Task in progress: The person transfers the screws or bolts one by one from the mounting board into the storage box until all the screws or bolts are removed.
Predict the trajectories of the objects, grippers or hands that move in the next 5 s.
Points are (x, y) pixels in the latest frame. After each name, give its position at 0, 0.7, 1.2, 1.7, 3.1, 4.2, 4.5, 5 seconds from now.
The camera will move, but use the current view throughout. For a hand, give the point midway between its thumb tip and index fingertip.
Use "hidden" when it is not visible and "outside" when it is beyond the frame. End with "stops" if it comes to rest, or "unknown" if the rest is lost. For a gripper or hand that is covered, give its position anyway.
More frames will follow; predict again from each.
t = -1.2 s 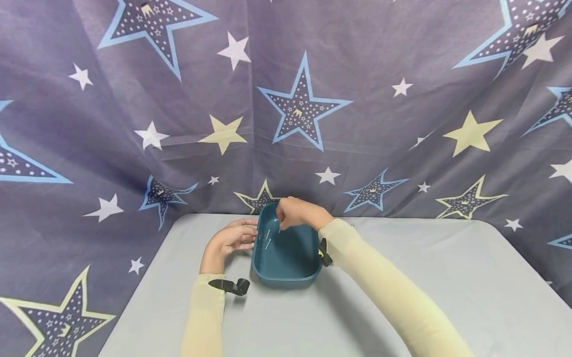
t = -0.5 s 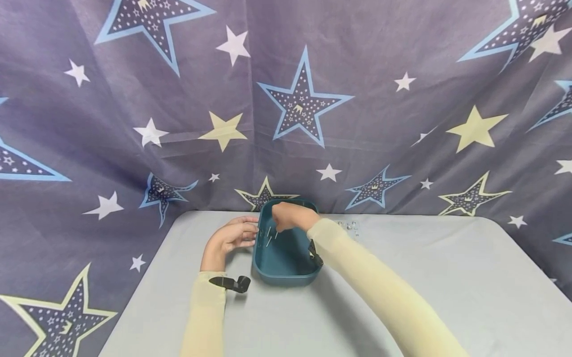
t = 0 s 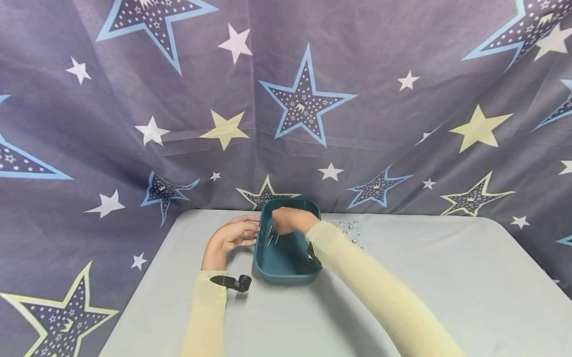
right hand: (274, 231) (274, 235) (273, 235) (273, 235) (271, 234) (273, 234) (276, 229) (292, 213)

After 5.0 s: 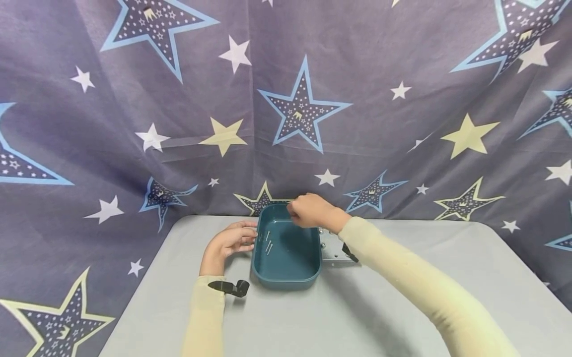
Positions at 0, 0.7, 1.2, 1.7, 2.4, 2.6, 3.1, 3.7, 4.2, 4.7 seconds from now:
right hand: (290, 217) (314, 213) (338, 219) (345, 225) (342, 226) stops

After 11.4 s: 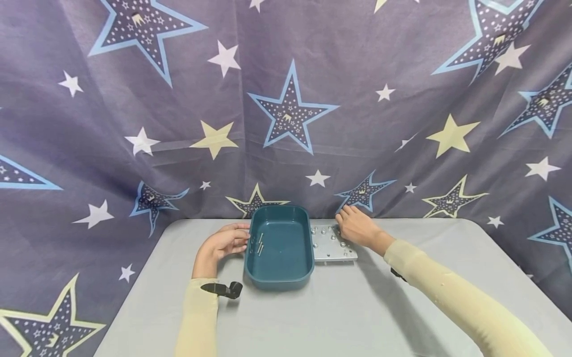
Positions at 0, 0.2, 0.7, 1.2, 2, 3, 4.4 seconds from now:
silver metal bolt: (339, 228) (339, 228) (340, 228) (341, 226) (342, 221) (330, 215) (293, 213)
right hand: (335, 223) (334, 223) (335, 225) (337, 223) (339, 219) (327, 217) (294, 213)

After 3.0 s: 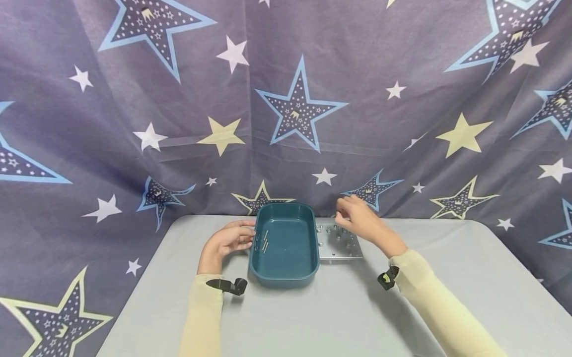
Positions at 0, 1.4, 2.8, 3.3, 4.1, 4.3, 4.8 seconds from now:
silver metal bolt: (336, 214) (299, 211) (276, 225) (275, 233) (271, 244) stops
right hand: (333, 216) (300, 211) (273, 222) (272, 229) (269, 238) stops

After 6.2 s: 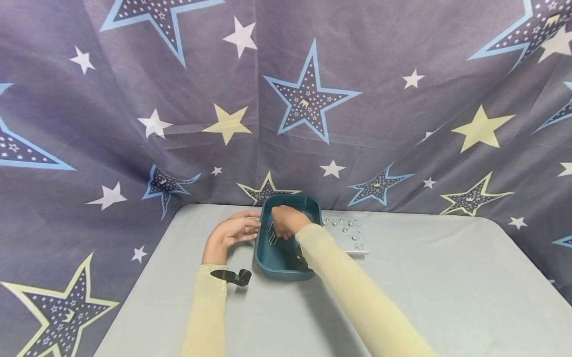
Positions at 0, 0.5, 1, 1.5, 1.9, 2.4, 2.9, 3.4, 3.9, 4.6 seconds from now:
right hand: (275, 232) (274, 233) (275, 233) (273, 231) (272, 230) (277, 213) (303, 205) (328, 215) (337, 227) (337, 230)

